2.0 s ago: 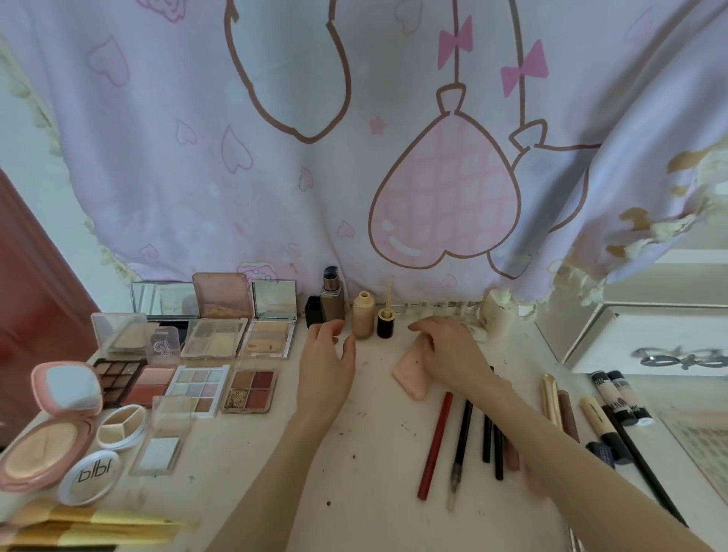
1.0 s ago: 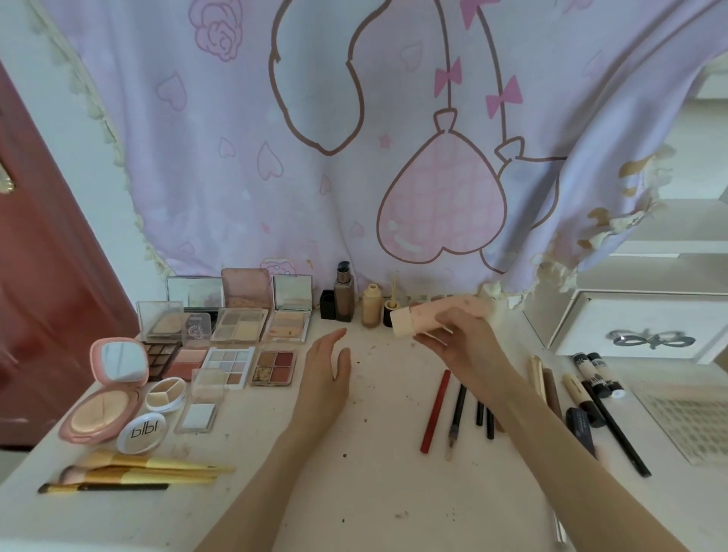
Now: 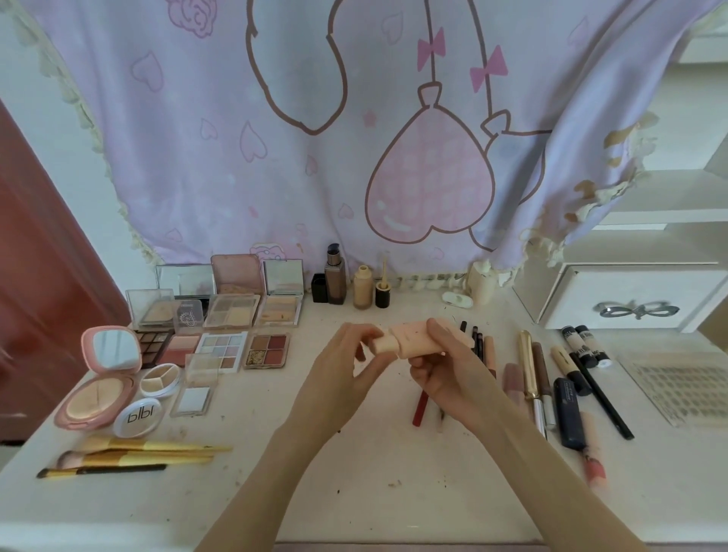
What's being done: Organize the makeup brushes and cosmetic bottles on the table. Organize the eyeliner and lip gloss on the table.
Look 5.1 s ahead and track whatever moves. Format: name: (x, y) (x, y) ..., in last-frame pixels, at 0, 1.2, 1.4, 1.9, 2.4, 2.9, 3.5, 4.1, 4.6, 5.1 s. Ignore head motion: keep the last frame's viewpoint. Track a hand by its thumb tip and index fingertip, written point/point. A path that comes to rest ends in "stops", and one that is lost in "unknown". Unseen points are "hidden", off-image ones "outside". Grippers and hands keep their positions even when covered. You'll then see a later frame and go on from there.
peach cosmetic tube: (416, 338) (425, 309) (423, 305) (420, 308) (423, 306) (423, 307) (429, 310) stops
cream square tube cap: (383, 345) hidden hidden (405, 315) (408, 305) stops
red eyeliner pen: (422, 404) (422, 404) (422, 404) (422, 404) (422, 404) (422, 404) (422, 404) (415, 381) (414, 395) (362, 383)
red eyeliner cap: (417, 418) (417, 418) (417, 418) (417, 418) (417, 418) (417, 418) (417, 418) (387, 398) (369, 387) (347, 374)
left hand: (388, 350)/(381, 334) (395, 322)/(386, 295) (400, 315)/(394, 292) (402, 322)/(400, 313) (391, 350)/(404, 324) (397, 313)/(409, 286) (425, 397)/(415, 381) (387, 391)/(388, 388) (384, 389)/(388, 384) (348, 359)/(359, 356)
right hand: (422, 321)/(415, 330) (429, 292)/(425, 303) (426, 289)/(428, 300) (426, 306)/(421, 313) (425, 311)/(423, 310) (430, 309)/(423, 301) (441, 378)/(428, 361) (437, 401)/(436, 397) (416, 392)/(424, 370) (353, 379)/(347, 391)

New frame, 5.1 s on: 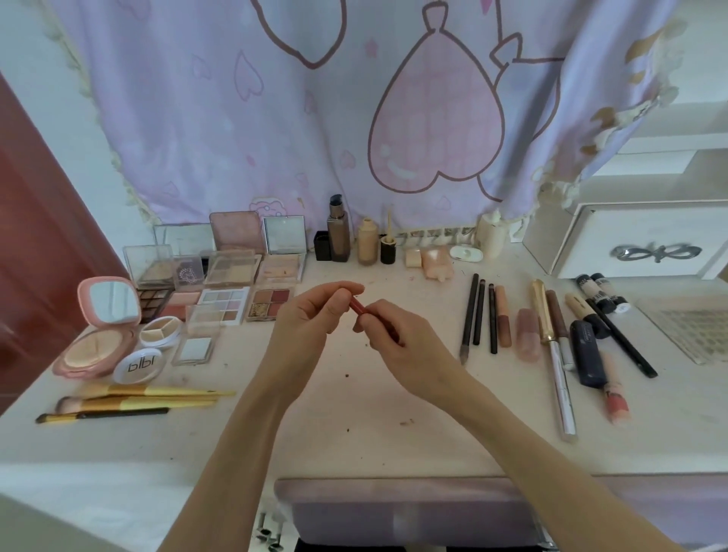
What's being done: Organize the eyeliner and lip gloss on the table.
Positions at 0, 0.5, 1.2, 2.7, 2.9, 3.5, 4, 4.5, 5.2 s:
red eyeliner pen: (370, 318) (341, 310) (349, 327) (306, 303) (306, 301) (308, 308) stops
red eyeliner cap: (354, 303) (329, 300) (304, 281) (301, 293) (301, 295) stops
long black makeup pencil: (470, 313) (470, 313) (470, 313) (470, 313) (470, 313) (468, 312) (457, 309) (413, 287) (366, 294)
clear pencil cap: (463, 355) (463, 355) (463, 355) (463, 355) (463, 355) (459, 364) (450, 340) (356, 305) (330, 264)
left hand: (354, 288)/(366, 288) (326, 283)/(341, 292) (294, 269)/(305, 264) (296, 314)/(301, 293) (297, 315)/(301, 294) (391, 336)/(395, 304) (390, 337)/(397, 315) (387, 300)/(388, 294) (326, 264)/(347, 257)
right hand: (360, 314)/(354, 328) (335, 308)/(329, 323) (348, 329)/(334, 333) (328, 319)/(306, 291) (331, 308)/(318, 290) (455, 317)/(458, 318) (449, 302)/(446, 304) (407, 285)/(403, 286) (365, 302)/(360, 323)

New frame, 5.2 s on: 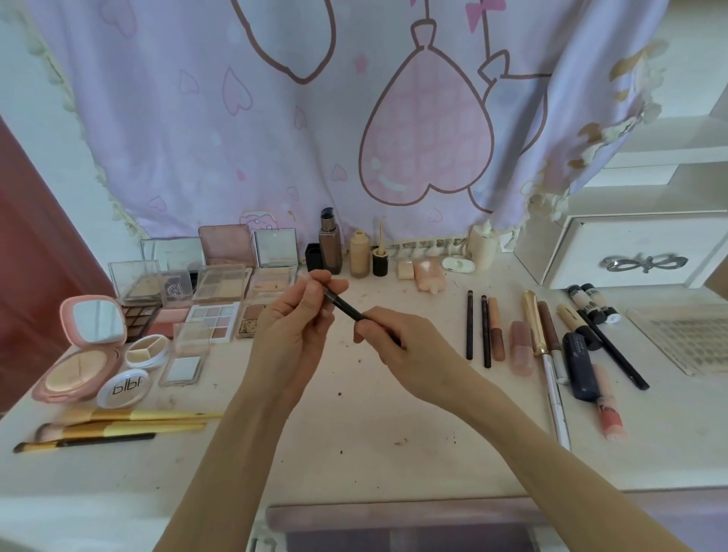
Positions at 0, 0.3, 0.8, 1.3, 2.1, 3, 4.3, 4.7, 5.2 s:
long black makeup pencil: (358, 318) (370, 320) (373, 358) (356, 350) (332, 329) (310, 339) stops
clear pencil cap: (321, 288) (291, 282) hidden hidden hidden hidden (305, 313) stops
slim black eyeliner: (470, 324) (470, 324) (470, 324) (470, 324) (470, 324) (470, 324) (460, 299) (420, 315) (412, 315)
black eyeliner cap: (470, 351) (470, 351) (470, 351) (470, 351) (470, 351) (470, 351) hidden (374, 330) (378, 331)
left hand: (317, 283)/(339, 277) (276, 261)/(289, 267) (326, 310)/(316, 303) (323, 319)/(316, 322) (303, 331)/(311, 320) (299, 322)/(301, 306) (403, 351)/(406, 319) (390, 334)/(388, 319) (375, 330)/(380, 337)
right hand: (357, 320)/(353, 342) (365, 324)/(364, 333) (359, 322)/(361, 308) (345, 319)/(344, 315) (339, 330)/(327, 319) (334, 343)/(308, 316) (464, 302)/(476, 321) (413, 311)/(411, 314) (410, 308)/(395, 320)

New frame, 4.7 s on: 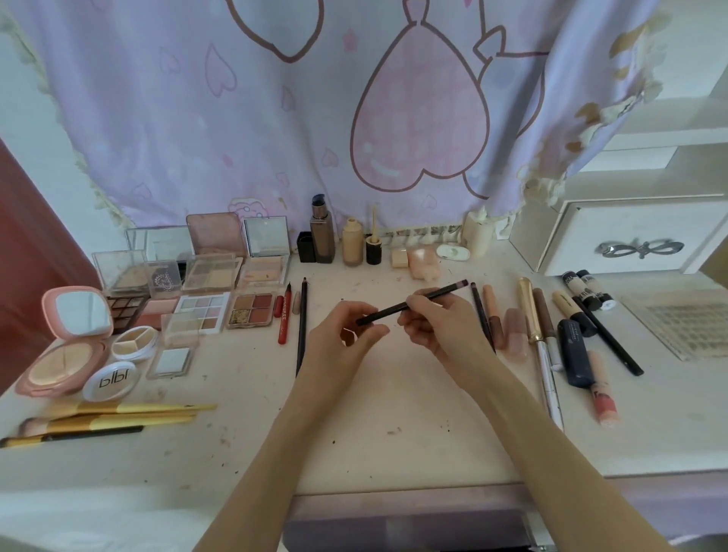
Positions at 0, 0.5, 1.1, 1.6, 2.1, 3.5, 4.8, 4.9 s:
slim black eyeliner: (412, 303) (406, 303) (376, 331) (355, 313) (368, 313) (314, 304) (318, 292) (318, 292)
black eyeliner cap: (366, 319) (371, 320) (343, 312) (327, 301) (303, 292) (310, 298) stops
slim black eyeliner: (482, 316) (482, 316) (482, 316) (482, 316) (482, 316) (482, 316) (429, 297) (421, 298)
black eyeliner cap: (490, 344) (490, 344) (490, 344) (490, 344) (490, 344) (490, 344) (406, 334) (390, 320)
left hand: (383, 322)/(380, 308) (368, 319)/(373, 326) (340, 301)/(349, 297) (322, 288)/(333, 293) (291, 292)/(289, 292) (307, 322)/(311, 313) (400, 333)/(393, 297) (389, 326)/(386, 303)
right hand: (407, 299)/(404, 302) (403, 296)/(388, 308) (381, 333)/(374, 336) (347, 308)/(343, 319) (372, 313)/(366, 314) (332, 325)/(310, 300) (427, 282)/(426, 296) (420, 292)/(415, 300)

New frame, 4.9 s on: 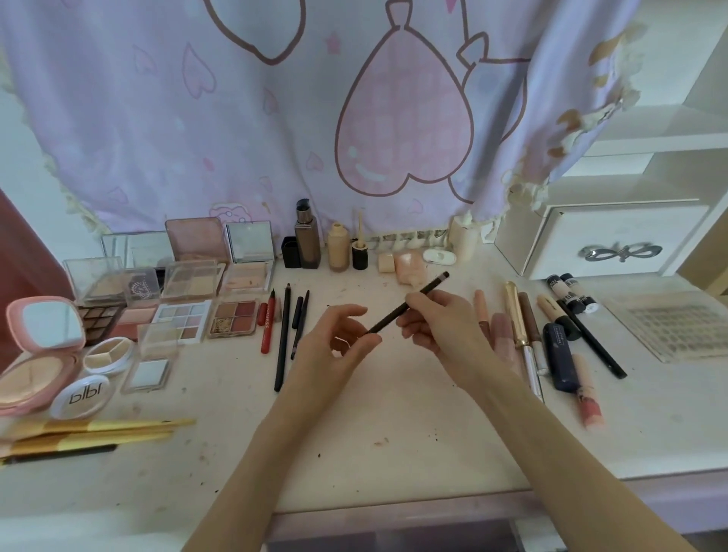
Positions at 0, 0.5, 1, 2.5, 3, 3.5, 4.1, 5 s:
slim black eyeliner: (407, 304) (382, 328) (374, 332) (318, 309) (305, 301) (316, 308) stops
black eyeliner cap: (377, 328) (353, 324) (353, 330) (312, 306) (304, 305) (306, 307) stops
peach lip gloss tube: (481, 305) (481, 305) (481, 305) (481, 305) (481, 305) (481, 305) (481, 306) (377, 333)
lip gloss wand with brown cap: (486, 330) (486, 330) (486, 330) (486, 330) (486, 330) (486, 330) (486, 337) (415, 345)
left hand: (375, 334)/(372, 309) (345, 325)/(353, 316) (345, 326)/(355, 322) (307, 331)/(313, 331) (298, 347)/(302, 330) (316, 322)/(315, 309) (397, 353)/(398, 317) (375, 336)/(380, 311)
right hand: (406, 298)/(402, 306) (369, 323)/(370, 317) (365, 327)/(365, 332) (338, 321)/(320, 315) (335, 334)/(309, 305) (344, 318)/(328, 304) (475, 291)/(495, 304) (383, 331)/(381, 350)

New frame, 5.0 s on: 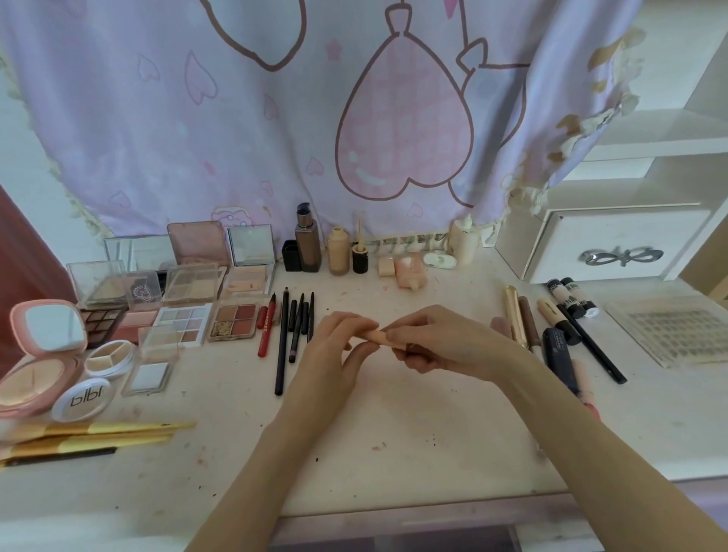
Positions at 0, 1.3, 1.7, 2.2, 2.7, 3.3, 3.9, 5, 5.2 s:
peach lip gloss tube: (375, 337) (366, 330) (365, 325) (372, 327) (371, 329) (368, 280) (373, 280) stops
lip gloss wand with brown cap: (413, 349) (397, 307) (403, 299) (416, 306) (456, 290) (405, 281) (386, 284) stops
left hand: (374, 340)/(379, 315) (363, 325)/(364, 336) (367, 326)/(367, 324) (365, 328)/(356, 329) (367, 334)/(357, 331) (362, 290)/(369, 295) (368, 294)/(376, 280) (439, 348)/(445, 319) (438, 347)/(444, 321)
right hand: (381, 335)/(380, 354) (377, 297)/(385, 304) (381, 291)/(391, 298) (408, 308)/(398, 304) (461, 293)/(448, 285) (400, 295)/(393, 292) (385, 293)/(380, 286) (582, 308)/(586, 316) (595, 335)/(603, 338)

